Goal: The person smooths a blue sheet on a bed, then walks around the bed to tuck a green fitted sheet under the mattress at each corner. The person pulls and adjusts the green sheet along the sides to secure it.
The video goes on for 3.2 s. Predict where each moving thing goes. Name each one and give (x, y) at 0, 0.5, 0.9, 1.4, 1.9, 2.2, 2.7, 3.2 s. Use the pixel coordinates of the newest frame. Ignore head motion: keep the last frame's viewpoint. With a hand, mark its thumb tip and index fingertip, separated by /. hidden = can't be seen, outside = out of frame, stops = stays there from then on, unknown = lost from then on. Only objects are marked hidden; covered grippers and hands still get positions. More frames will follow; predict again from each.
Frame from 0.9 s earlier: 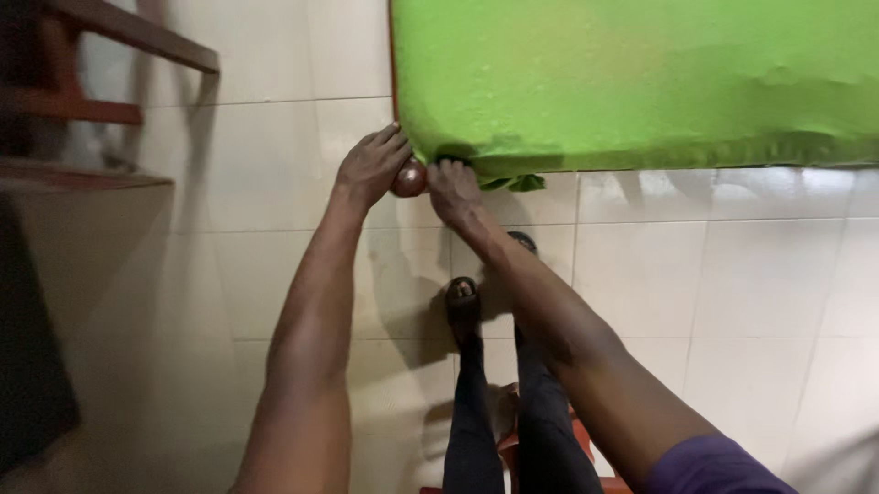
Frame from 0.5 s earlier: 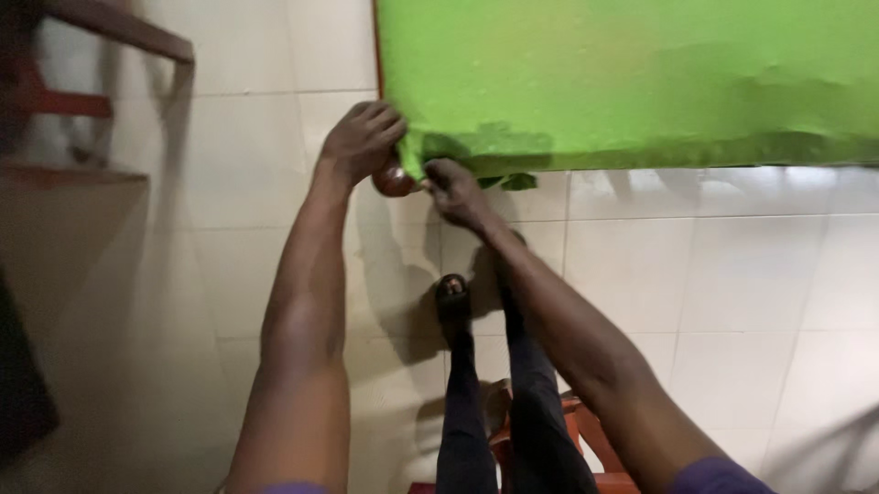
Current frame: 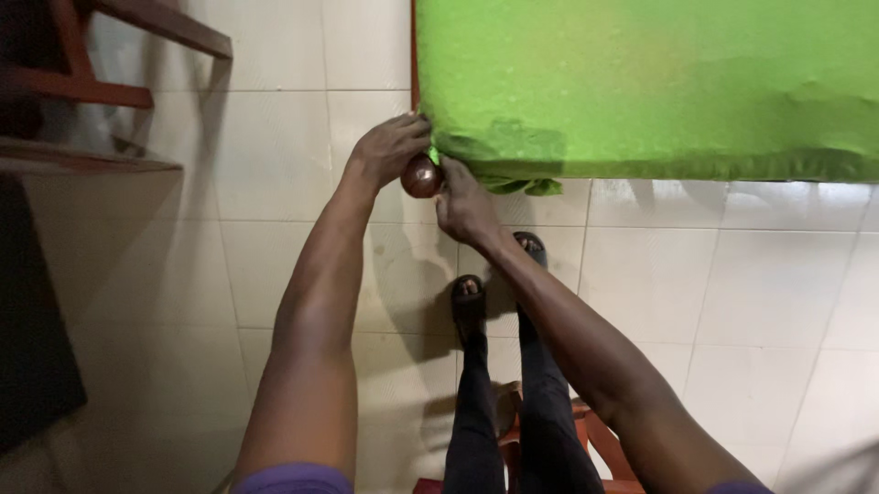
green fitted sheet: (646, 82) (649, 77) (656, 73) (671, 62) (668, 59) (680, 56) (661, 70) (670, 55)
left hand: (415, 147)/(430, 136) (413, 159)/(428, 144) (414, 155)/(418, 152) (422, 153)/(421, 148) (454, 177)/(444, 165) (462, 181)/(445, 163) (456, 173)/(443, 161) (470, 199)/(476, 167)
right hand: (442, 194)/(444, 157) (447, 192)/(449, 155) (449, 223)/(452, 176) (464, 181)/(464, 175) (451, 181)/(454, 170) (473, 199)/(475, 168) (503, 190)/(504, 183) (495, 191)/(501, 180)

